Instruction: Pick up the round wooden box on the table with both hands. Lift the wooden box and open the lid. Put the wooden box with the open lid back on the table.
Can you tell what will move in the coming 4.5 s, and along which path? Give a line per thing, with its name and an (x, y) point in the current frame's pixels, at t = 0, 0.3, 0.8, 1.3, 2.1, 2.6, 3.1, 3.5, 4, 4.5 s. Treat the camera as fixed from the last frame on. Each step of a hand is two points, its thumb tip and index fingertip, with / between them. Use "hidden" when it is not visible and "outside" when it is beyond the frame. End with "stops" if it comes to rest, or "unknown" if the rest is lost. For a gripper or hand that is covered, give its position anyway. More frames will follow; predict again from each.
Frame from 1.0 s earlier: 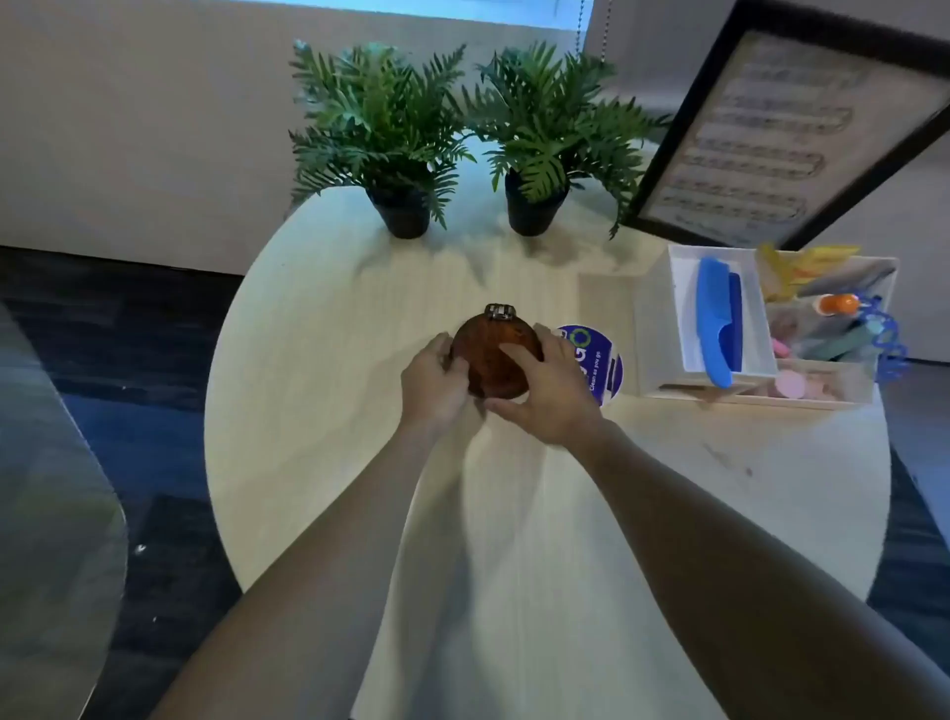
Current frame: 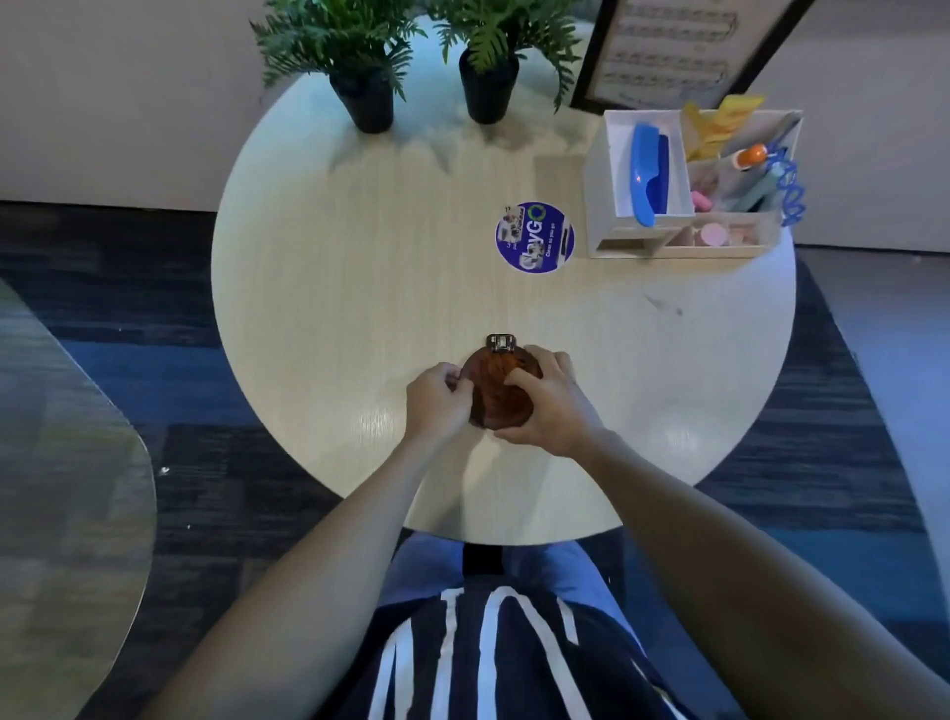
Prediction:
round brown wooden box with hinged mirror lid: (499, 386) (504, 369) (538, 130) outside outside (529, 35) (490, 248) (481, 258) (472, 226) (470, 214)
left hand: (465, 377)/(469, 381) (464, 348)/(471, 353) (451, 59)/(582, 45) outside outside outside/(574, 26) (440, 246)/(471, 260) (478, 294)/(446, 252) (486, 275)/(445, 232) (484, 259)/(442, 220)
right hand: (494, 437)/(506, 386) (500, 428)/(506, 353) (526, 229)/(548, 90) outside unknown

